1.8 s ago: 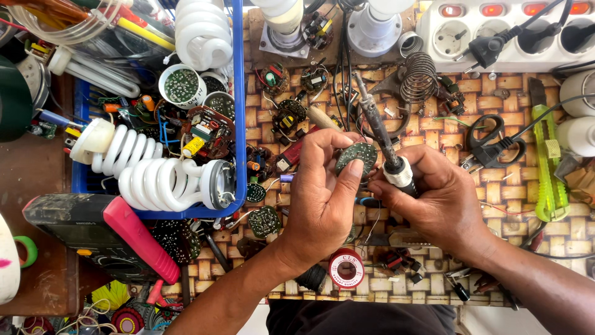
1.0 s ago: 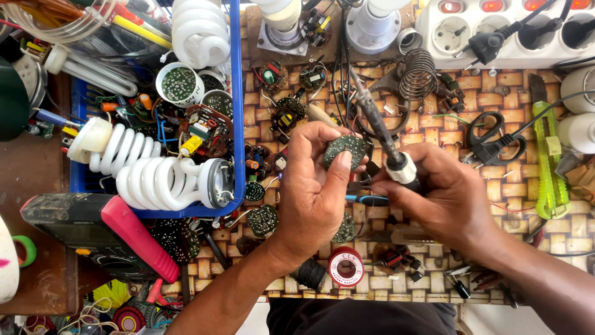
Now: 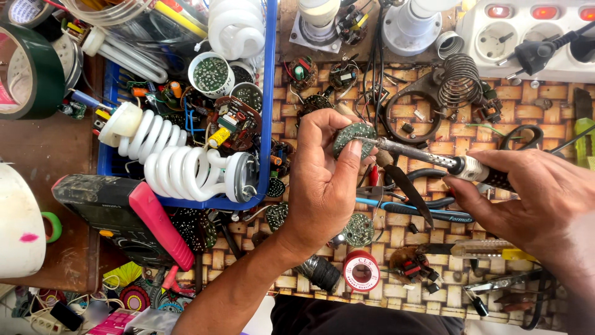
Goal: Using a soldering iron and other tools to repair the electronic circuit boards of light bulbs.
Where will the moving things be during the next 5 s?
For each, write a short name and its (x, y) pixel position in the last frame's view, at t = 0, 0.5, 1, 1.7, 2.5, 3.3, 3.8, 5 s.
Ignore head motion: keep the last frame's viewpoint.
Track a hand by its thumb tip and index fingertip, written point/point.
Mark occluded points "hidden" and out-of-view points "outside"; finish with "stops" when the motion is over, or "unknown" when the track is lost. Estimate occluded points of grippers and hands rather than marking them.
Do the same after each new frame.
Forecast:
soldering iron: (449, 163) (444, 162) (433, 165) (434, 168) (440, 168) (440, 166) (443, 165) (445, 163)
right hand: (449, 177)/(480, 154) (443, 176)/(477, 155) (431, 183)/(464, 163) (433, 186)/(468, 165) (438, 185)/(476, 164) (440, 184)/(475, 165) (441, 184)/(479, 166) (445, 178)/(481, 157)

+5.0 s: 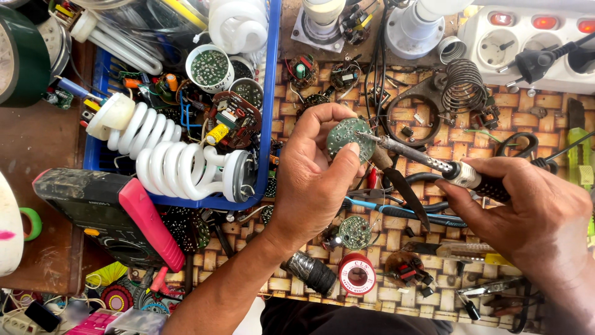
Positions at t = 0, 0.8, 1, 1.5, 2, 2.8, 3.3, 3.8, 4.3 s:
round green circuit board: (351, 140) (351, 141) (352, 140) (354, 140) (358, 141) (408, 167) (398, 169) (403, 173) (398, 165)
soldering iron: (444, 167) (450, 168) (447, 169) (447, 170) (446, 171) (452, 161) (448, 157) (460, 155) (437, 169)
left hand: (355, 147)/(351, 120) (355, 147)/(355, 123) (356, 149)/(353, 122) (358, 147)/(355, 122) (364, 149)/(359, 123) (403, 173)/(407, 154) (398, 171)/(398, 155) (404, 177)/(404, 159) (398, 175)/(380, 162)
right hand: (444, 182)/(481, 163) (451, 182)/(484, 162) (448, 185)/(480, 163) (449, 188)/(480, 166) (448, 193)/(476, 172) (421, 188)/(426, 193) (415, 182)/(419, 184) (423, 178)/(430, 185) (406, 196)/(415, 182)

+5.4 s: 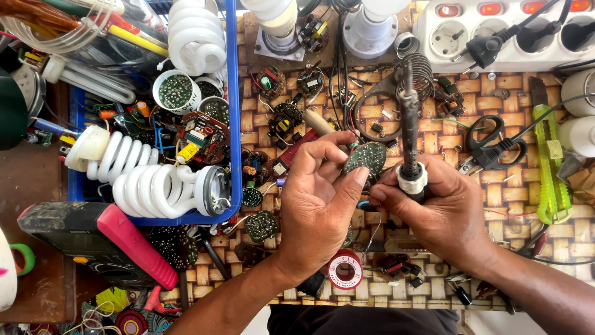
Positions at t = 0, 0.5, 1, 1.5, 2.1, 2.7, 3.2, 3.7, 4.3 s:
round green circuit board: (365, 161) (369, 164) (342, 154) (336, 148) (333, 149) (335, 151) (337, 151) (338, 154) (338, 156)
soldering iron: (410, 162) (402, 161) (403, 167) (442, 157) (451, 151) (442, 152) stops
left hand: (361, 175)/(342, 164) (366, 177)/(345, 166) (340, 163)/(322, 154) (334, 156)/(316, 147) (331, 156)/(315, 147) (335, 158)/(318, 148) (336, 158)/(319, 148) (338, 160)/(323, 148) (338, 162)/(324, 150)
right hand: (374, 190)/(387, 192) (370, 192)/(388, 194) (393, 211)/(405, 170) (437, 172)/(454, 140) (447, 171)/(461, 137) (437, 164)/(451, 142) stops

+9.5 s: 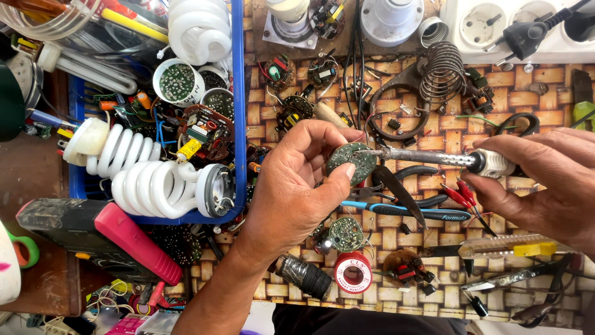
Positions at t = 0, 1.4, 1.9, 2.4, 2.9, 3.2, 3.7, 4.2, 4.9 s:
round green circuit board: (351, 161) (355, 160) (377, 165) (395, 162) (405, 164) (408, 164) (407, 164) (405, 169) (374, 151)
soldering iron: (470, 161) (477, 163) (448, 174) (433, 158) (452, 152) (457, 150) (469, 156) (474, 155) (469, 133)
left hand: (349, 171)/(342, 150) (351, 168)/(341, 146) (375, 177)/(352, 157) (393, 181)/(370, 163) (395, 185)/(383, 167) (399, 187)/(380, 153) (392, 186)/(388, 152) (391, 186)/(386, 160) (356, 163)/(352, 136)
right hand: (465, 175)/(482, 148) (472, 180)/(487, 146) (417, 215)/(429, 197) (403, 194)/(413, 191) (413, 183)/(421, 180) (417, 185)/(425, 185) (423, 189)/(434, 186) (428, 185)/(439, 186) (462, 173)/(446, 147)

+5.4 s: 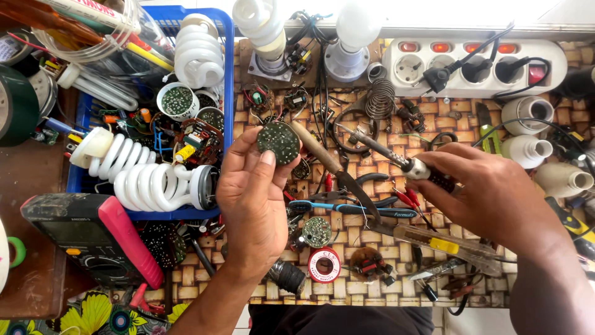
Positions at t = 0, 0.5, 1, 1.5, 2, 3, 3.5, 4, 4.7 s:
round green circuit board: (278, 142) (346, 166) (342, 163) (347, 171) (344, 174) (348, 176) (355, 187) (364, 180) (366, 183)
knife with wooden handle: (340, 173) (340, 173) (353, 194) (391, 158) (458, 195) (504, 174) (455, 221) (448, 223) (444, 222)
left hand: (270, 156)/(259, 135) (342, 174)/(340, 150) (350, 183)/(335, 145) (355, 199)/(339, 146) (359, 195)/(332, 152) (362, 197)/(342, 155) (371, 205)/(352, 168) (368, 202)/(359, 156) (368, 206)/(364, 160)
right hand: (411, 191)/(415, 156) (391, 207)/(392, 181) (359, 213)/(356, 183) (416, 163)/(414, 150) (497, 128)/(532, 88) (452, 151)/(437, 145) (393, 193)/(395, 173) (390, 185)/(393, 168) (385, 183)/(388, 173)

